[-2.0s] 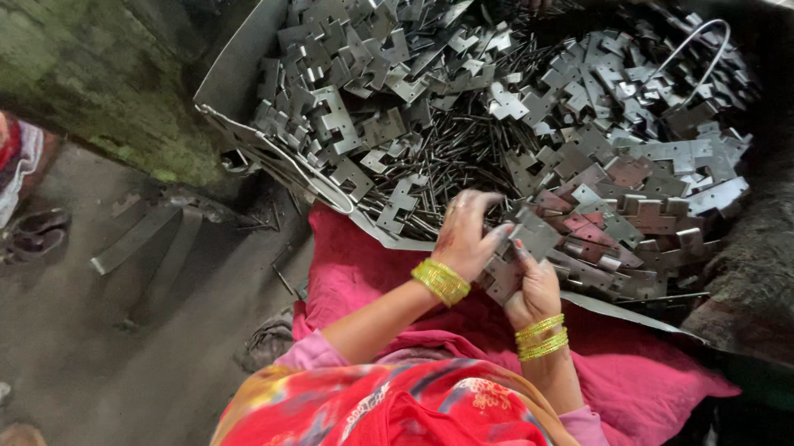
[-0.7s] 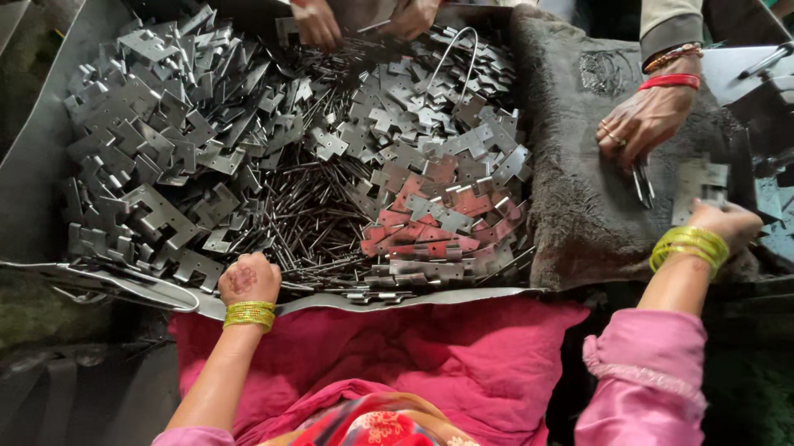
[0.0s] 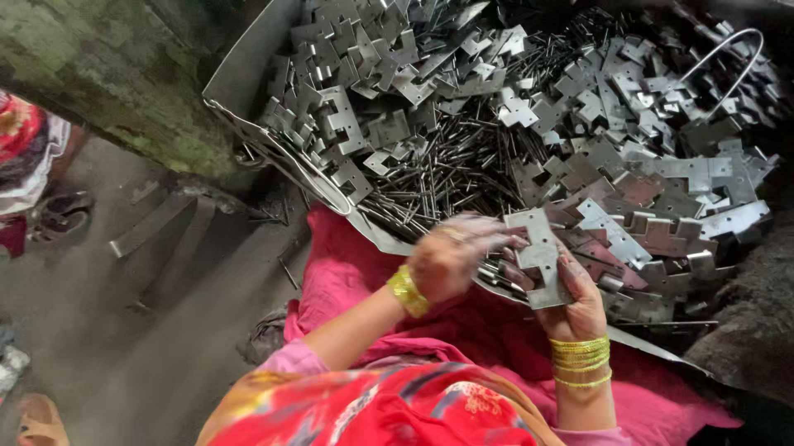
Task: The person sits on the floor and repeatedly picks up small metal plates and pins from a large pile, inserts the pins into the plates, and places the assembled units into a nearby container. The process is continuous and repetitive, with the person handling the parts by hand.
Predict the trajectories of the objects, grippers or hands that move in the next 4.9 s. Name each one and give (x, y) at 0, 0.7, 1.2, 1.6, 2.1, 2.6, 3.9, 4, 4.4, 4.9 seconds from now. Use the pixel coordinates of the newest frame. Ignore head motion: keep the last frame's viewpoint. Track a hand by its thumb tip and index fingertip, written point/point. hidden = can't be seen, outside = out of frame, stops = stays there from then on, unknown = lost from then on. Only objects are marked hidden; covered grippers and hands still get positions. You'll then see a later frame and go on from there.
steel hinge: (540, 258) (497, 175) (446, 183) (513, 185) (765, 357) (553, 262) (589, 258) (670, 271) outside hidden
steel hinge: hidden hidden hidden hidden hidden hidden hidden hidden (441, 117) (424, 142)
left hand: (474, 251)/(502, 239) (424, 215)/(431, 200) (431, 210)/(438, 195) (454, 187)/(453, 174) (615, 204)/(605, 188) (432, 175)/(432, 149) (435, 121)/(423, 90) (431, 114)/(433, 102) (422, 104)/(417, 65) (429, 142)/(419, 127)
right hand: (570, 248)/(546, 223) (538, 151)/(519, 132) (461, 184)/(461, 178) (540, 202)/(537, 188) outside (561, 249)/(553, 234) (588, 275)/(599, 264) (667, 294)/(694, 293) outside (505, 178)/(503, 182)

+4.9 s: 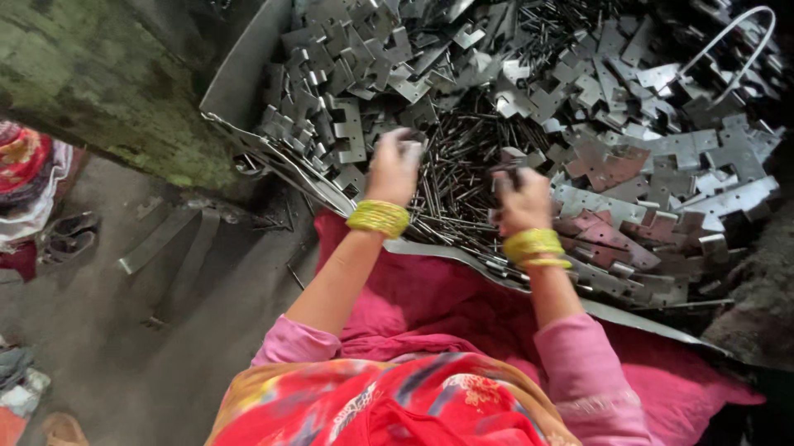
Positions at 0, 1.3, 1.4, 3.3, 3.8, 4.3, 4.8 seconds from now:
steel hinge: (411, 146) (541, 237) (547, 242) (793, 214) hidden hidden hidden
steel hinge: hidden hidden hidden hidden hidden (449, 187) (667, 271)
left hand: (416, 145)/(404, 131) (459, 195)/(451, 191) (469, 197)/(456, 163) (372, 144)/(360, 153) (437, 171)/(453, 166) (388, 181)/(404, 158) (553, 196)/(547, 184)
right hand: (496, 176)/(494, 179) (550, 223)/(546, 209) (549, 227)/(546, 211) (772, 208)/(790, 207) (499, 209)/(461, 217) (467, 194)/(467, 192) (680, 252)/(676, 238)

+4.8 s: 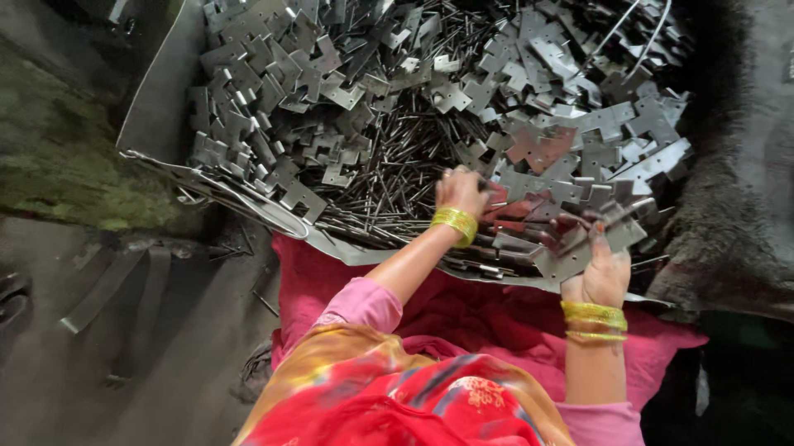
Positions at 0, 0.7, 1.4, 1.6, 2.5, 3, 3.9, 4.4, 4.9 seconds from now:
steel hinge: (591, 245) (476, 248) (472, 234) (472, 240) (439, 209) (331, 197) (468, 221) (519, 217) (782, 154)
left hand: (485, 191)/(477, 180) (490, 198)/(492, 193) (437, 242)/(442, 209) (464, 215)/(480, 198) (417, 204)/(418, 190) (315, 196)/(315, 196) (463, 226)/(456, 215) (319, 172)/(307, 183) (325, 198)/(319, 193)
right hand: (597, 226)/(592, 213) (487, 217)/(473, 207) (497, 214)/(473, 203) (505, 213)/(470, 196) (457, 183)/(445, 211) (414, 192)/(418, 193) (483, 200)/(472, 187) (533, 222)/(538, 216) (739, 174)/outside

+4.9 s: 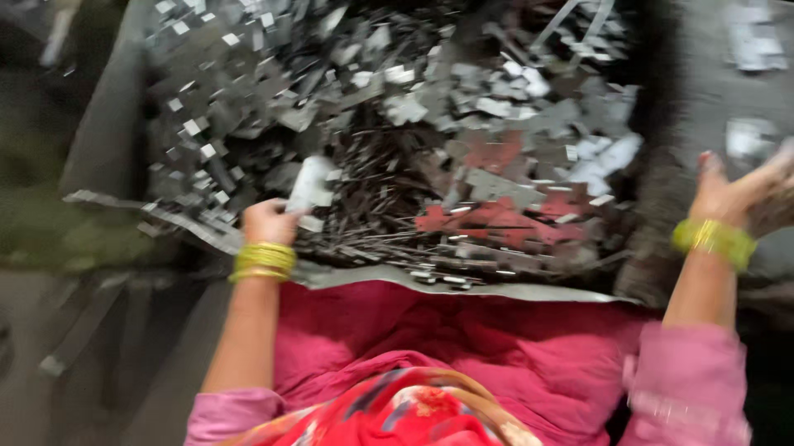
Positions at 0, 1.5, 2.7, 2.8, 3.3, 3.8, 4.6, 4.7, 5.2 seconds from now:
steel hinge: (309, 188) (568, 265) (446, 252) (561, 204) hidden hidden outside stops
steel hinge: hidden hidden hidden (295, 196) (406, 246) (396, 159) (519, 300) (485, 277) (394, 244)
left hand: (304, 210)/(299, 206) (496, 166)/(495, 164) (325, 201)/(314, 196) (300, 199)/(302, 206) (381, 242)/(393, 227) (337, 231)/(334, 218) (435, 189)/(430, 182) (412, 185)/(406, 178) (389, 269)/(370, 251)
right hand: (710, 163)/(782, 149) (573, 246)/(565, 235) (485, 244)/(489, 236) (578, 211)/(592, 207) (565, 233)/(556, 200) (414, 160)/(415, 161) (517, 281)/(510, 266) (482, 251)/(476, 239) (395, 238)/(388, 228)

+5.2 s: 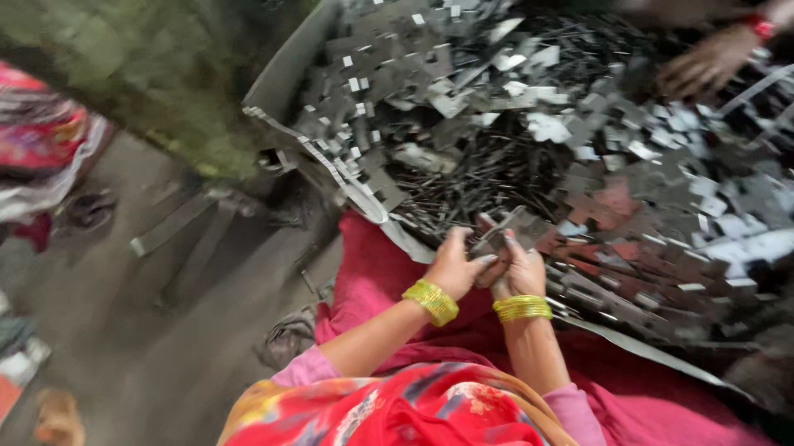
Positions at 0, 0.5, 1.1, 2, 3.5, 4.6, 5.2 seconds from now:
steel hinge: (506, 235) (572, 277) outside hidden hidden hidden outside
steel hinge: hidden hidden (396, 176) (514, 173) (543, 254) (590, 289) outside
left hand: (496, 256)/(483, 232) (444, 189)/(439, 198) (412, 198)/(405, 175) (454, 222)/(450, 217) (563, 220)/(566, 213) (447, 154)/(442, 156) (449, 155)/(447, 151)
right hand: (508, 231)/(502, 220) (590, 301)/(595, 285) outside (531, 179)/(528, 181) (577, 232)/(554, 219) (602, 308)/(607, 295) outside

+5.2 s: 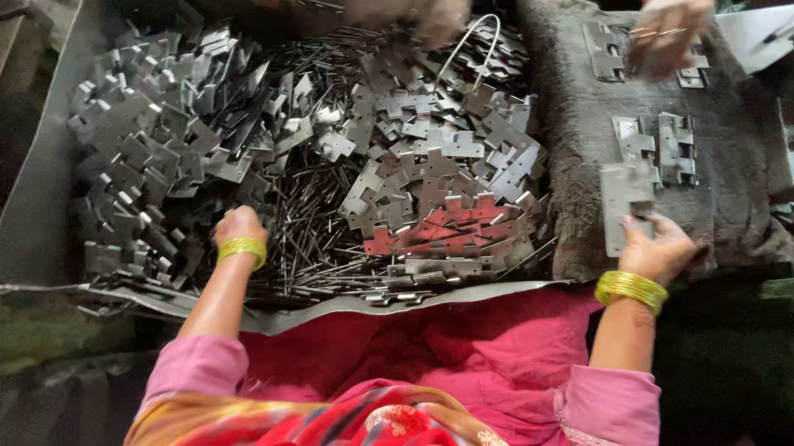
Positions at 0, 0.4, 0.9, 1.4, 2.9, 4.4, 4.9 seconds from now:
steel hinge: (628, 206) (727, 183) (627, 145) hidden hidden hidden (667, 151)
steel hinge: hidden hidden hidden (371, 263) (424, 220) (374, 277) (582, 197)
left hand: (252, 224)/(248, 222) (235, 244)/(229, 243) (220, 234)/(219, 228) (342, 261)/(350, 255) (297, 231)/(280, 218) (316, 222)/(301, 202) (268, 194)/(270, 170)
right hand: (628, 219)/(662, 216) (719, 201)/(755, 206) (634, 155)/(666, 153) (382, 288)/(366, 270) (424, 229)/(428, 202) (393, 278)/(390, 266) (591, 212)/(606, 208)

